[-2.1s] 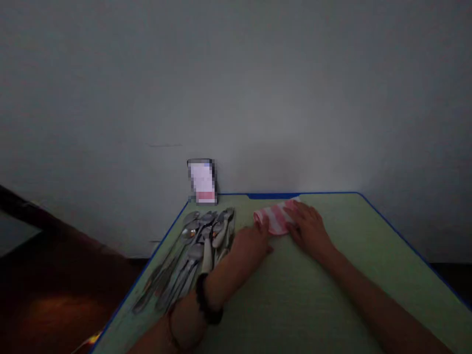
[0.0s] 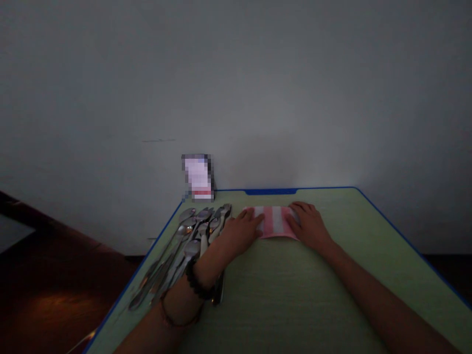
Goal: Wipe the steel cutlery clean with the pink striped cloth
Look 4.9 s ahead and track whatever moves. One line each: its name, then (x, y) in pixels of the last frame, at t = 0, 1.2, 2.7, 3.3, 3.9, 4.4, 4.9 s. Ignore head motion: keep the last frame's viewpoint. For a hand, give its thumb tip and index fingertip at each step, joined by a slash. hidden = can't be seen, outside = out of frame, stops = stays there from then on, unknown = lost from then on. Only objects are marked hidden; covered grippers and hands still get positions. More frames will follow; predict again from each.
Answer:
pink and white striped cloth: (274, 221) (271, 223) (291, 212) (305, 211) (302, 218) (298, 219) (293, 221)
small white-handled fork: (217, 228) hidden (256, 208) (285, 232) (278, 231) (285, 224) (295, 237)
left hand: (259, 234)/(264, 217) (222, 216)/(215, 217) (258, 204)/(263, 205) (291, 241)/(297, 236) (277, 231)/(285, 243) (287, 238)/(289, 259) (296, 254)/(297, 260)
right hand: (289, 217)/(289, 207) (289, 218)/(287, 208) (303, 204)/(305, 209) (314, 205)/(308, 202) (325, 202)/(300, 209) unknown

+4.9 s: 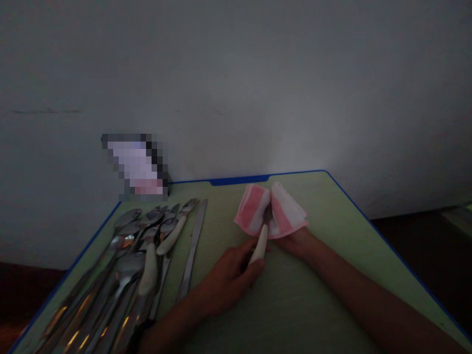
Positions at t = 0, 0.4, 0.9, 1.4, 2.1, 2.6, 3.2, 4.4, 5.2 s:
pink and white striped cloth: (263, 216) (258, 218) (263, 208) (260, 217) (273, 206) (278, 209) (279, 210) hidden (261, 217)
small white-handled fork: (263, 239) (261, 241) (259, 238) (248, 236) (260, 239) (264, 242) (260, 228) (259, 228) (267, 245)
left hand: (265, 258)/(267, 262) (265, 261)/(261, 280) (261, 256)/(253, 284) (246, 240)/(242, 267) (259, 254)/(262, 247) (263, 262)/(264, 237) (247, 246)/(253, 228) (256, 254)/(261, 224) (266, 273)/(271, 262)

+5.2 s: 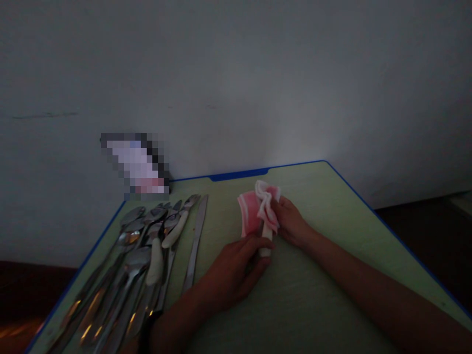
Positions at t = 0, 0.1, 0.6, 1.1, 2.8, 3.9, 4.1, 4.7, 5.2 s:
pink and white striped cloth: (260, 208) (258, 210) (264, 201) (281, 207) (265, 203) (258, 211) (259, 205) (260, 205) (257, 207)
small white-handled fork: (266, 235) (265, 235) (266, 233) (270, 241) (257, 222) (255, 240) (259, 235) (261, 234) (263, 236)
left hand: (265, 262)/(271, 251) (264, 258)/(264, 247) (260, 263)/(254, 262) (264, 261)/(264, 247) (257, 240)/(258, 235) (261, 248)/(259, 244) (261, 249)/(260, 246) (262, 247)/(261, 246) (263, 253)/(260, 252)
right hand: (267, 197)/(262, 206) (265, 198)/(261, 207) (275, 189)/(268, 194) (283, 185)/(282, 193) (275, 191)/(268, 195) (267, 197)/(261, 198) (273, 190)/(264, 205) (270, 191)/(263, 195) (266, 197)/(258, 199)

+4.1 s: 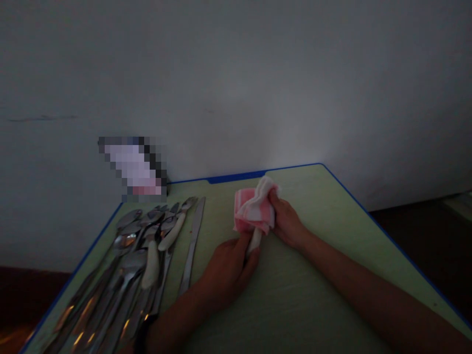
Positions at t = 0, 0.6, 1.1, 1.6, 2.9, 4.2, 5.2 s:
pink and white striped cloth: (256, 207) (257, 207) (254, 209) (253, 210) (273, 206) (267, 203) (262, 205)
small white-handled fork: (256, 237) (258, 235) (260, 238) (259, 239) (267, 239) (270, 234) (270, 236)
left hand: (258, 251)/(256, 248) (258, 249)/(258, 248) (260, 254)/(257, 253) (262, 255)/(256, 258) (264, 266)/(254, 264) (266, 267)/(258, 269) (265, 265)/(258, 270)
right hand: (270, 192)/(261, 207) (267, 193)/(260, 197) (263, 199)/(255, 201) (260, 200)/(252, 202) (280, 191)/(273, 195) (273, 189)/(267, 194) (265, 194)/(258, 195)

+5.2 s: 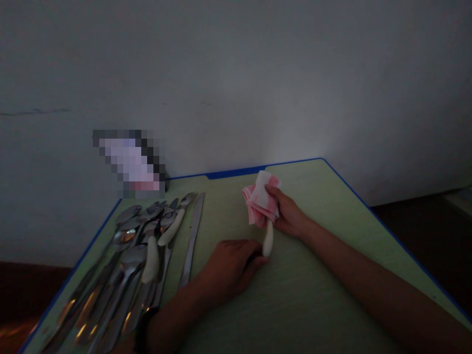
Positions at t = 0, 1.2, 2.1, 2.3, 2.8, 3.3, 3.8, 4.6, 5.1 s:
pink and white striped cloth: (262, 200) (259, 202) (259, 200) (256, 200) (253, 206) (253, 205) (252, 204) (257, 198) (255, 200)
small white-handled fork: (269, 230) (269, 234) (267, 231) (264, 231) (259, 234) (260, 229) (251, 228) (255, 222) (257, 227)
left hand: (265, 259)/(257, 264) (264, 265)/(259, 269) (263, 261)/(277, 247) (262, 262)/(272, 249) (259, 260)/(268, 258) (259, 255)/(268, 258) (252, 248)/(252, 256) (250, 236)/(251, 255) (257, 244)/(254, 259)
right hand: (264, 188)/(257, 190) (262, 190)/(254, 193) (265, 185)/(253, 191) (262, 190)/(255, 194) (257, 203)/(253, 200) unknown

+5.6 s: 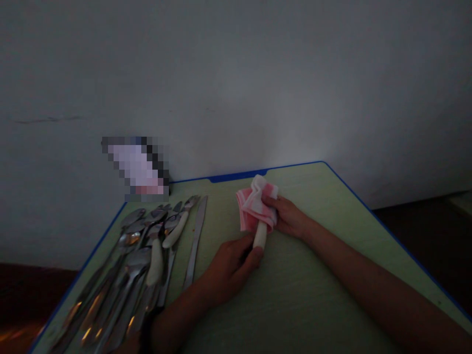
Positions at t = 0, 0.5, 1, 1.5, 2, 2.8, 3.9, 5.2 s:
small white-handled fork: (261, 231) (261, 231) (262, 229) (267, 218) (263, 227) (265, 233) (254, 230) (261, 234)
left hand: (261, 250)/(257, 265) (262, 250)/(257, 265) (262, 251)/(257, 264) (259, 247)/(258, 262) (263, 251)/(260, 263) (265, 255)/(260, 263) (256, 238)/(255, 247) (264, 254)/(262, 259)

